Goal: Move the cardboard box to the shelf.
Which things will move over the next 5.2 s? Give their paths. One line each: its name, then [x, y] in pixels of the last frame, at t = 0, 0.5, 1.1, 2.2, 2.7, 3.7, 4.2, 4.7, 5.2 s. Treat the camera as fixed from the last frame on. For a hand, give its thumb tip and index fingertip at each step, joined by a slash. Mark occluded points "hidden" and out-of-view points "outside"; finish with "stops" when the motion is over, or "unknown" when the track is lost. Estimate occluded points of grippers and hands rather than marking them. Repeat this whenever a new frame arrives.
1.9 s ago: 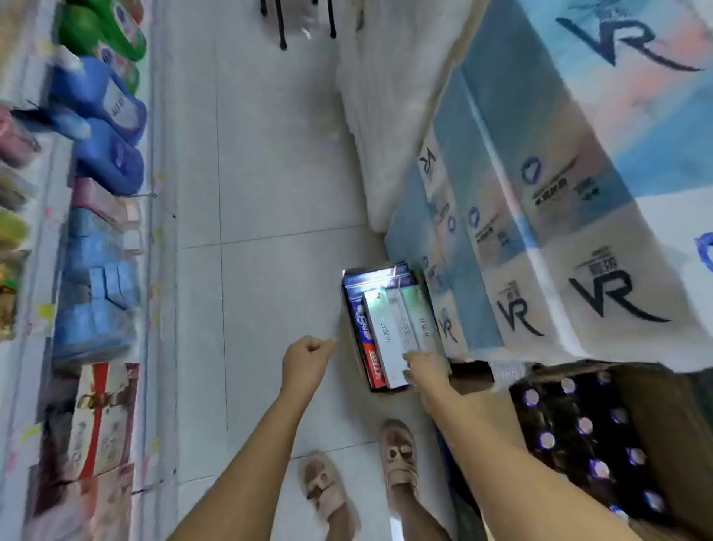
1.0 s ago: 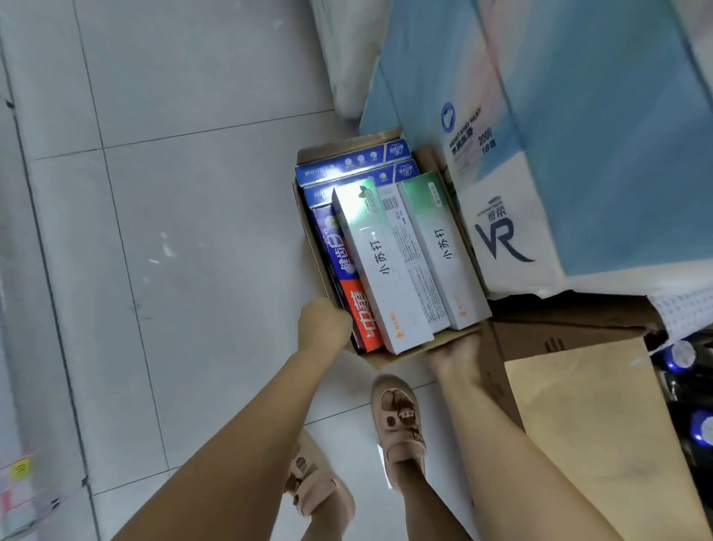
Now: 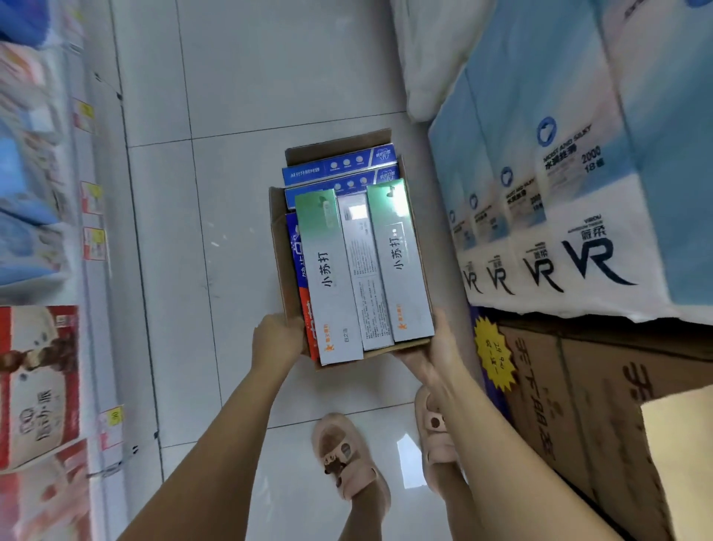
open cardboard box: [351, 252] [347, 244] [337, 177] outside outside outside outside outside outside
left hand: [300, 319]/[301, 338] [302, 296]/[336, 297] [328, 237]/[323, 237] outside outside outside outside outside outside
right hand: [418, 304]/[395, 304] [413, 284]/[387, 287] [409, 231]/[390, 246] outside outside outside outside outside outside

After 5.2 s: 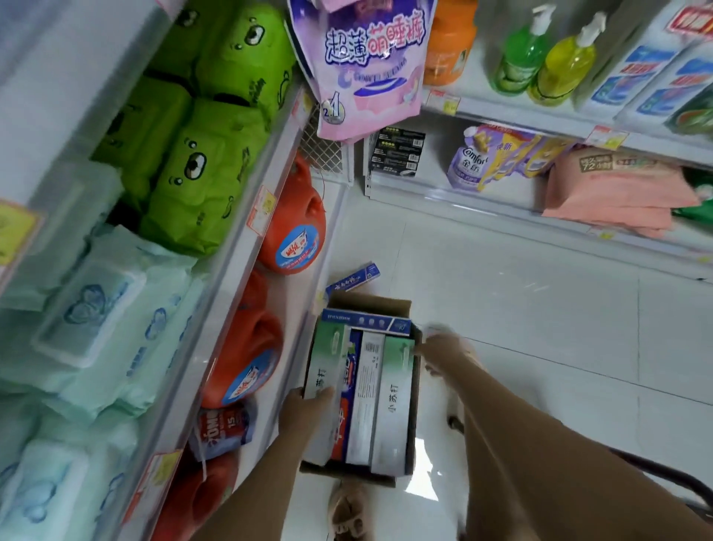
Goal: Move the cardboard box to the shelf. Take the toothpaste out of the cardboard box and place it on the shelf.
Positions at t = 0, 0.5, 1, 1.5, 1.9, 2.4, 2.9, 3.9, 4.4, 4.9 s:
open cardboard box: [361, 388] [366, 347] [358, 348] [365, 361] [360, 385] stops
blue toothpaste box: [352, 280] [352, 280] [347, 289] [365, 293] [353, 262] [293, 356] [291, 414] [301, 445] outside outside
blue toothpaste box: [367, 321] [367, 321] [367, 321] [367, 321] [367, 321] [367, 321] [346, 305] [284, 380] outside outside
left hand: [330, 385]/[320, 394] [342, 269]/[339, 281] [334, 313]/[335, 310] [340, 310]/[336, 309] [363, 256]/[357, 284] [306, 346]/[310, 348] [287, 418]/[290, 418] outside/[293, 534] unknown
right hand: [415, 350]/[421, 356] [412, 265]/[407, 257] [375, 283]/[358, 266] [384, 301]/[387, 287] [389, 279]/[396, 269] [396, 326]/[384, 326] [389, 339]/[379, 324] outside/[461, 532] unknown

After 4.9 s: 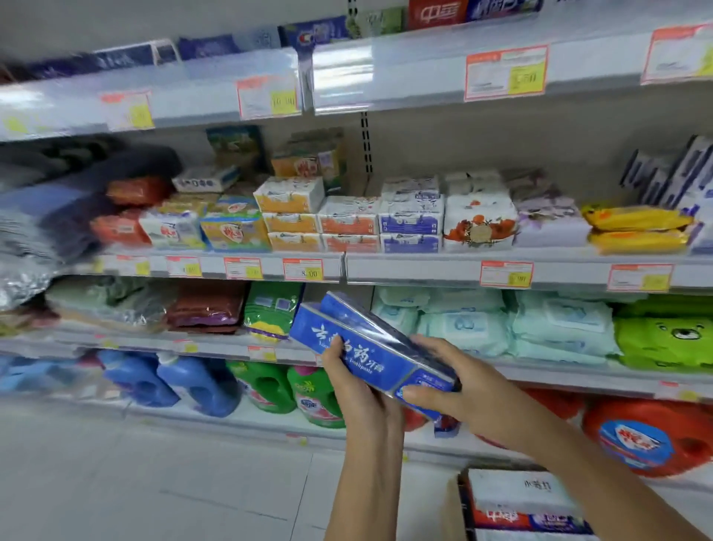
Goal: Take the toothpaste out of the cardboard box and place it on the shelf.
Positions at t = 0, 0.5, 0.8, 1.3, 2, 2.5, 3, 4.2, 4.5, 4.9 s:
blue toothpaste box: [370, 357] [198, 184] outside outside outside outside outside outside stops
blue toothpaste box: [388, 338] [245, 177] [100, 14] outside [3, 56] outside outside outside stops
left hand: [345, 334]/[376, 327] [188, 205]/[246, 196] [61, 50]/[112, 61] outside/[8, 91] outside outside outside outside [17, 144]/[12, 138] [40, 123]/[65, 124]
right hand: [398, 392]/[402, 338] [241, 245]/[240, 158] [88, 64]/outside [4, 29]/outside [55, 81]/[38, 54] [42, 71]/[25, 48] [43, 77]/[47, 50] outside/[31, 64] [72, 93]/[87, 85] [76, 87]/[81, 79]

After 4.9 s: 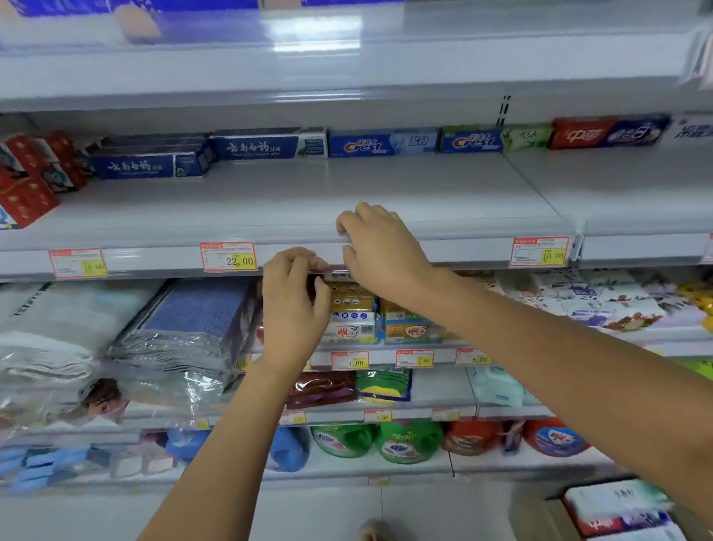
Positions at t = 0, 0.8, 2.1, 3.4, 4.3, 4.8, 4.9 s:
white and green toothpaste box: hidden hidden [623, 496] outside outside outside outside
white and green toothpaste box: [616, 496] [616, 496] outside outside outside outside outside
left hand: [318, 277]/[323, 268] [540, 457]/[519, 463] [610, 513]/[596, 481] outside outside outside outside
right hand: [349, 239]/[340, 224] outside/[704, 530] outside outside outside outside outside

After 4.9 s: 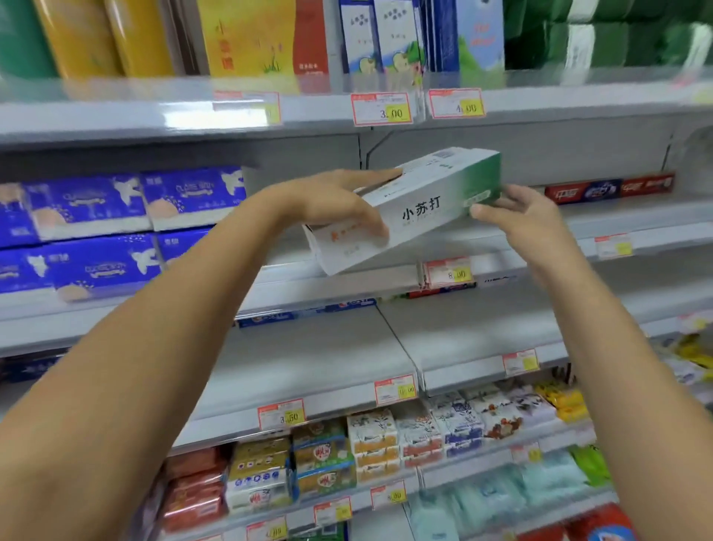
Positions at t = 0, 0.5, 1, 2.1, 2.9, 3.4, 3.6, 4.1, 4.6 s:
white and green toothpaste box: [399, 183] [377, 211] [361, 218] [342, 210] [335, 212] [340, 210] [339, 209] [333, 213] [355, 217]
white and green toothpaste box: [412, 212] [376, 236] [359, 240] [335, 234] [328, 230] [328, 231] [327, 231] [326, 242] [338, 252]
left hand: [388, 228]/[405, 166] [362, 240]/[375, 215] [335, 252]/[349, 212] [332, 247]/[337, 207] [318, 231]/[325, 208] [319, 233]/[329, 208] [318, 233]/[329, 207] [314, 233]/[336, 207] [327, 244]/[353, 208]
right hand: [469, 209]/[490, 184] [434, 226]/[448, 197] [406, 210]/[403, 218] [370, 196]/[369, 214] [374, 229]/[377, 224] [382, 232]/[374, 227] [390, 232]/[371, 226] [375, 223]/[370, 219] [411, 216]/[403, 205]

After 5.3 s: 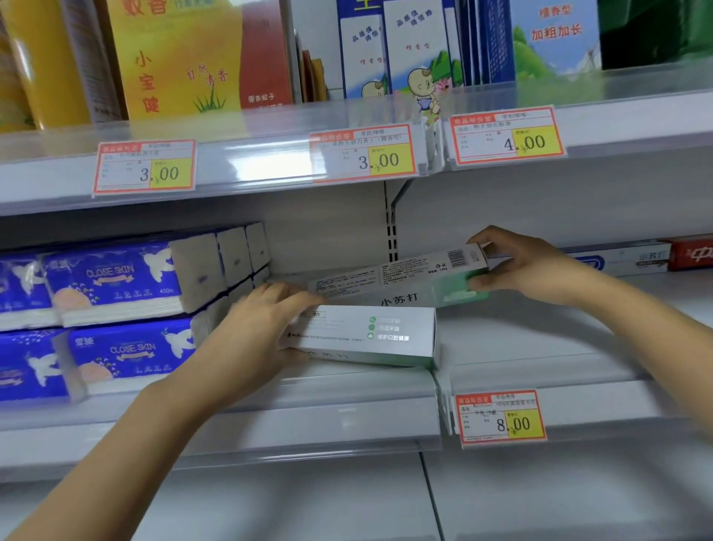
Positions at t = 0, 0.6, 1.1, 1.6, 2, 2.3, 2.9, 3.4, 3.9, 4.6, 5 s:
white and green toothpaste box: [392, 282] [468, 284] [494, 283] [502, 285] [528, 279] [571, 295] [572, 273] [581, 298] [426, 300] [354, 282] [343, 276]
white and green toothpaste box: [340, 335] [346, 331] [351, 332] [361, 338] [365, 334] [361, 334] [353, 337] [353, 337] [363, 335] [344, 306] [335, 303]
left hand: [312, 347]/[325, 294] [338, 319]/[319, 308] [319, 345]/[321, 299] [311, 355]/[335, 311] [363, 337]/[352, 283] [475, 347]/[451, 280] [534, 311]/[529, 257] [528, 306]/[494, 252] [384, 349]/[380, 282] [347, 322]/[348, 271] [333, 318]/[338, 270]
right hand: [468, 286]/[464, 254] [533, 283]/[526, 276] [568, 278]/[556, 267] [583, 276]/[562, 262] [629, 285]/[608, 248] [710, 320]/[682, 290] outside/[702, 232] [648, 313]/[643, 259] [483, 317]/[445, 284] [407, 307]/[415, 298] [403, 301]/[408, 301]

